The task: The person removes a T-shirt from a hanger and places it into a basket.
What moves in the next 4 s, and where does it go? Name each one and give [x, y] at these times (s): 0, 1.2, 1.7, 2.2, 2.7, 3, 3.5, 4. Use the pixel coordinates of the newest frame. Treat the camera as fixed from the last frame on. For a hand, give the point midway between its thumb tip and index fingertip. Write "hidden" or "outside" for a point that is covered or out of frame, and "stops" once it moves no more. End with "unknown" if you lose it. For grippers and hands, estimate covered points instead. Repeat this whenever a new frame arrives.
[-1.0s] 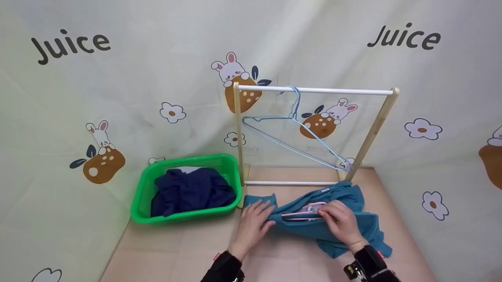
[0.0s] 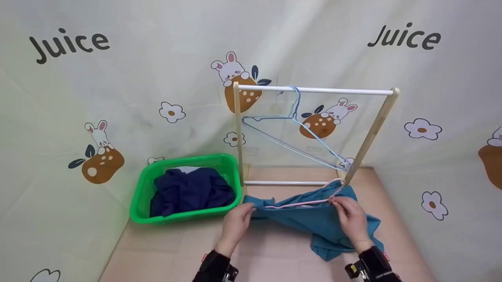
teal T-shirt: [315, 220] [302, 224] stops
pink clothes hanger: [311, 203] [304, 185] [318, 167] [355, 157] [376, 147] [360, 141] [343, 126] [333, 129]
left hand: [252, 211] [262, 229] [258, 225] [258, 223] [256, 223] [259, 224] [266, 223] [269, 229]
right hand: [329, 204] [316, 193] [334, 184] [373, 169] [393, 158] [380, 150] [363, 124] [347, 118]

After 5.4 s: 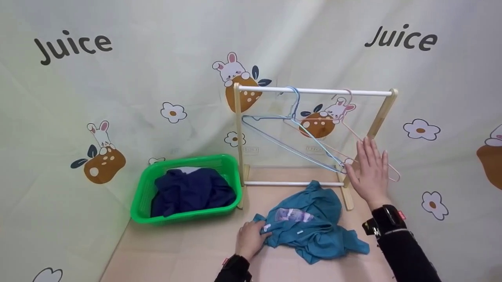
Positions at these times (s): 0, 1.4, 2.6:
teal T-shirt: [312, 225] [212, 153] [202, 176]
left hand: [265, 235] [177, 115] [214, 187]
right hand: [349, 156] [350, 192] [341, 203]

